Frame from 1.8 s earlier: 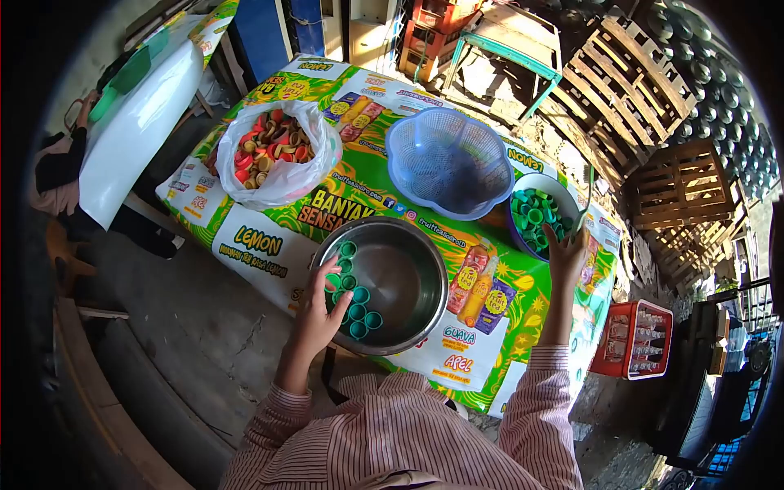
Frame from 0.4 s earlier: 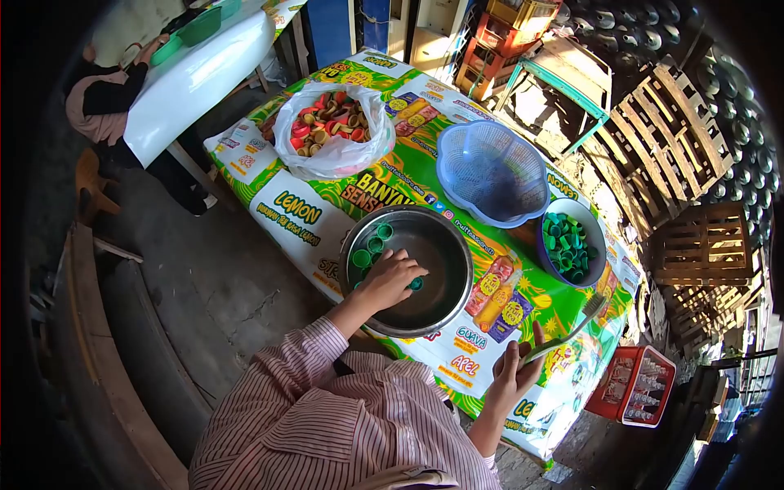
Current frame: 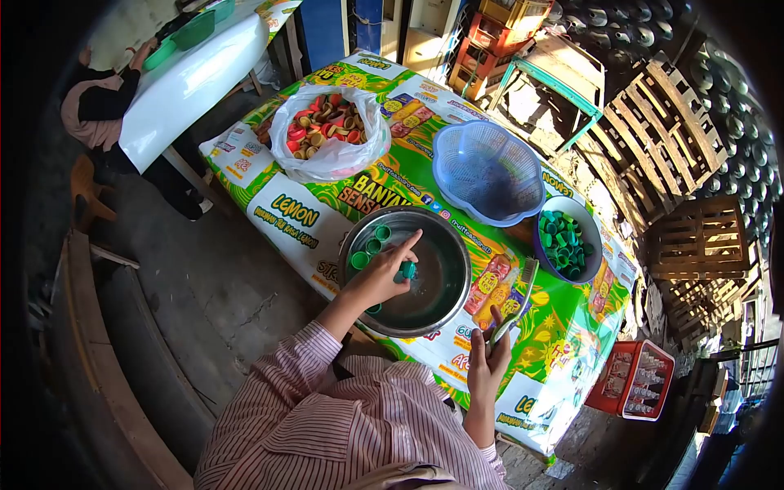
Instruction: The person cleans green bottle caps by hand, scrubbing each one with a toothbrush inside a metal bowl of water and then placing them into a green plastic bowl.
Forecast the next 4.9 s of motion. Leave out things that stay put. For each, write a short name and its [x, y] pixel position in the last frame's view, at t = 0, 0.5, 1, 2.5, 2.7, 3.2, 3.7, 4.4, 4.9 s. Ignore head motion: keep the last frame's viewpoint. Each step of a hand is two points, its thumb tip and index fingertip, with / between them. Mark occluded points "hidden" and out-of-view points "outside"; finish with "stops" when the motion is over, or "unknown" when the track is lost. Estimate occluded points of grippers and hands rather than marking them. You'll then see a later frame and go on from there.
green and white toothbrush: [519, 311] [492, 303] [444, 289] [437, 295] [432, 295] [430, 300] [432, 294] [433, 312] [437, 300]
left hand: [407, 282]/[419, 230] [407, 275]/[413, 221] [408, 287]/[399, 212] [409, 278]/[417, 259] [410, 279]/[419, 258] [406, 275]/[411, 260] [403, 263]/[407, 276] [411, 291]/[420, 275] [408, 265]/[415, 278]
right hand: [475, 330]/[490, 310] [467, 330]/[479, 311] [450, 326]/[449, 297] [451, 333]/[450, 303] [439, 337]/[443, 306] [436, 337]/[434, 309] [450, 332]/[443, 303] [454, 336]/[434, 318] [454, 337]/[449, 309]

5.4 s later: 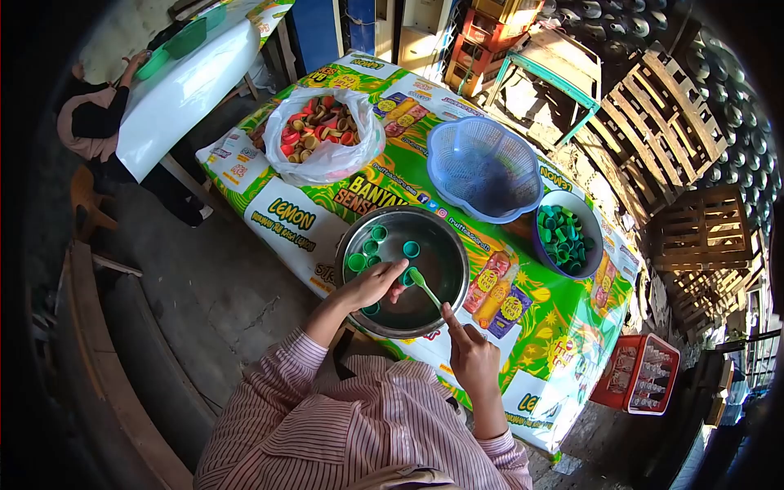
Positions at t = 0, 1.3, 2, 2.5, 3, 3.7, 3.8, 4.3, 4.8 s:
green and white toothbrush: [434, 298] [473, 295] [457, 272] [618, 230] [557, 289] [507, 292] [488, 283] [454, 281] [443, 282]
teal-green bottle cap: [407, 277] [419, 274] [432, 295] [595, 244] hidden hidden hidden hidden hidden
left hand: [404, 261]/[402, 286] [416, 283]/[419, 265] [420, 291]/[438, 266] [405, 266]/[400, 242] [417, 253]/[419, 236] [418, 271]/[418, 218] [414, 273]/[417, 221] [407, 270]/[408, 229] [404, 254]/[419, 239]
right hand: [458, 334]/[449, 306] [469, 331]/[483, 303] [427, 314]/[449, 284] [588, 248]/[606, 246] [520, 310]/[541, 295] [472, 322]/[491, 300] [463, 319]/[483, 298] [443, 319]/[460, 296] [453, 318]/[458, 294]

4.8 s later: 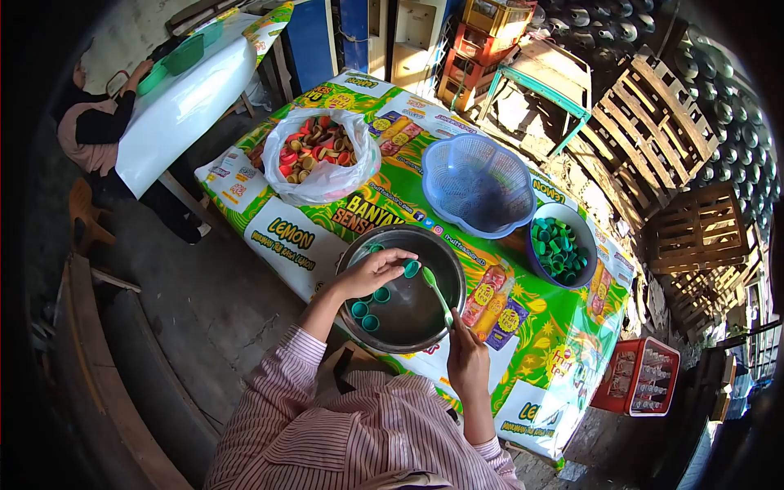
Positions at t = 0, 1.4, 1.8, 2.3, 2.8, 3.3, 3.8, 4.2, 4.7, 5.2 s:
green and white toothbrush: [441, 298] [435, 297] [431, 305] [432, 308] [432, 314] [435, 313] [427, 317] [431, 322] [447, 308] [438, 307]
teal-green bottle cap: [412, 268] [415, 274] [409, 285] [408, 284] [413, 281] [402, 295] [404, 299] [405, 300] [409, 296] [418, 284]
left hand: [402, 271]/[416, 256] [407, 280]/[418, 264] [405, 280]/[413, 278] [404, 274]/[414, 279] [411, 283]/[422, 275] [404, 276]/[404, 303] [408, 281]/[405, 313] [411, 281]/[401, 314] [414, 281]/[400, 311] [411, 293]/[418, 272]
right hand: [452, 332]/[456, 309] [452, 336]/[447, 309] [444, 340]/[443, 312] [444, 342]/[443, 318] [442, 348]/[439, 322] [462, 345]/[450, 319] [460, 349]/[446, 323] [460, 348]/[450, 324] [470, 340]/[465, 316] [446, 343]/[442, 327]

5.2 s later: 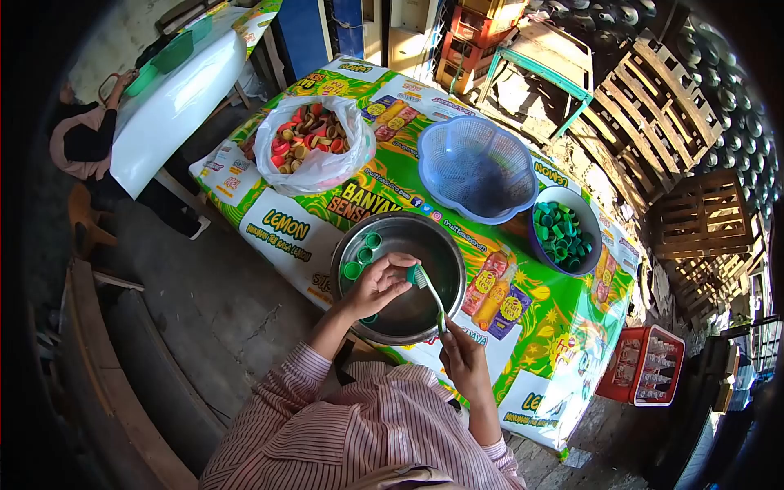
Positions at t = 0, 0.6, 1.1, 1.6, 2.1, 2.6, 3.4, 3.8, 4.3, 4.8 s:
green and white toothbrush: [436, 298] [444, 295] [468, 295] [449, 303] [451, 306] [477, 302] [600, 219] [566, 260] [484, 312] [492, 319]
teal-green bottle cap: [414, 274] [405, 267] [409, 264] [402, 288] [404, 290] [417, 295] [584, 229] hidden hidden hidden
teal-green bottle cap: hidden hidden hidden hidden hidden hidden [379, 284] [379, 284] [379, 284] [407, 280]
left hand: [408, 284]/[414, 262] [406, 277]/[410, 259] [407, 276]/[411, 253] [402, 296]/[405, 277] [402, 300]/[409, 279] [415, 304]/[423, 286] [373, 302]/[369, 281] [359, 305]/[357, 289] [380, 295]/[380, 275] [404, 290]/[409, 274]
right hand: [445, 336]/[441, 318] [466, 329]/[460, 305] [476, 333]/[480, 310] [464, 338]/[466, 316] [461, 339]/[467, 320] [444, 330]/[452, 315] [580, 237]/[580, 245] [543, 283]/[546, 276] [458, 332]/[461, 323] [463, 338]/[465, 329]

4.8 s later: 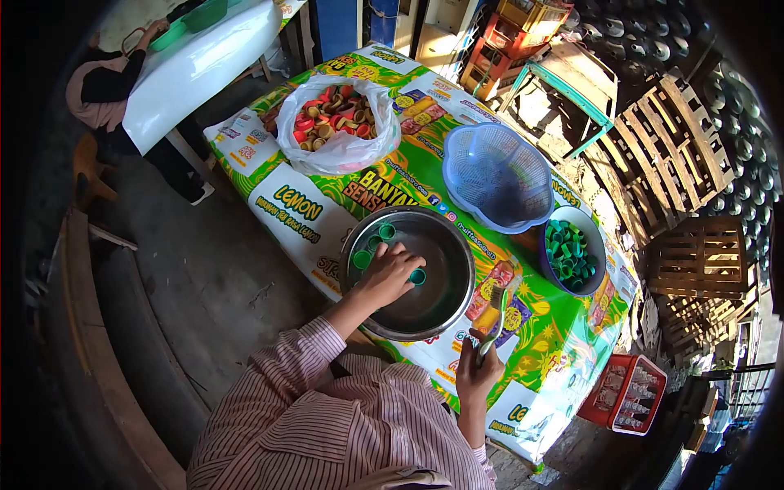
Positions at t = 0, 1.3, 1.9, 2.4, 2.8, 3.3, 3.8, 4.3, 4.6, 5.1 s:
green and white toothbrush: [499, 327] [429, 299] [448, 296] [438, 302] [442, 293] [439, 295] [434, 297] [437, 288] [443, 286] [432, 293]
left hand: [412, 286]/[420, 270] [414, 288]/[395, 213] [415, 289]/[394, 216] [414, 289]/[411, 230] [418, 286]/[394, 224] [419, 285]/[418, 265] [412, 283]/[413, 253] [409, 283]/[400, 232] [410, 283]/[416, 261] [402, 262]/[412, 265]
right hand: [467, 341]/[471, 333] [444, 333]/[446, 303] [452, 333]/[458, 305] [445, 339]/[451, 309] [439, 333]/[453, 303] [437, 338]/[450, 305] [437, 336]/[449, 306] [436, 331]/[446, 300] [441, 332]/[453, 300] [438, 332]/[444, 302]

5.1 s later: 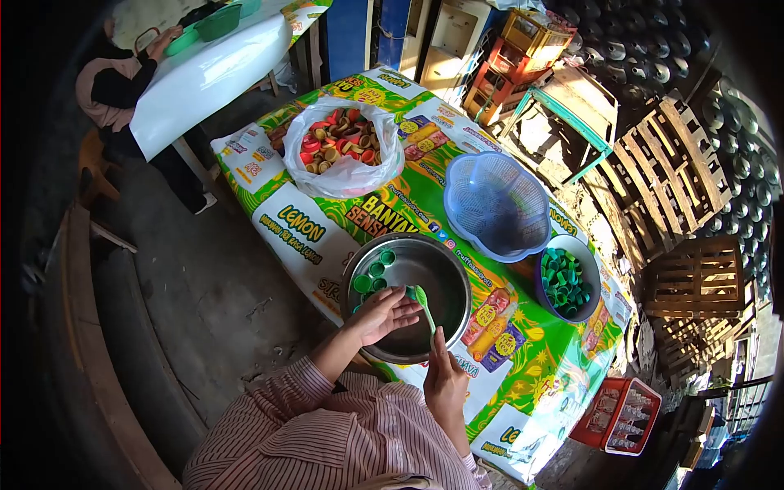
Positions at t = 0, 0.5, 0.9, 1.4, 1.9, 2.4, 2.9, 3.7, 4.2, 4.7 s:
green and white toothbrush: [430, 318] [436, 314] [438, 318] [425, 325] [442, 317] [439, 315] [446, 314] [452, 322] [461, 329] [441, 332]
teal-green bottle cap: [412, 293] [412, 296] [412, 295] [409, 296] [416, 288] [427, 283] [427, 289] [422, 283] [421, 297] [426, 300]
left hand: [401, 287]/[410, 291] [399, 287]/[412, 296] [401, 286]/[421, 287] [402, 275]/[411, 289] [416, 269]/[414, 287] [427, 278]/[424, 281] [427, 284]/[432, 281] [420, 293]/[426, 263] [419, 308]/[430, 271] [414, 303]/[428, 286]
right hand: [434, 356]/[441, 328] [436, 355]/[445, 327] [441, 356]/[449, 328] [439, 356]/[439, 330] [457, 352]/[453, 326] [446, 355]/[451, 327] [449, 353]/[457, 324] [457, 357]/[462, 330] [459, 365]/[471, 340] [451, 370]/[458, 344]

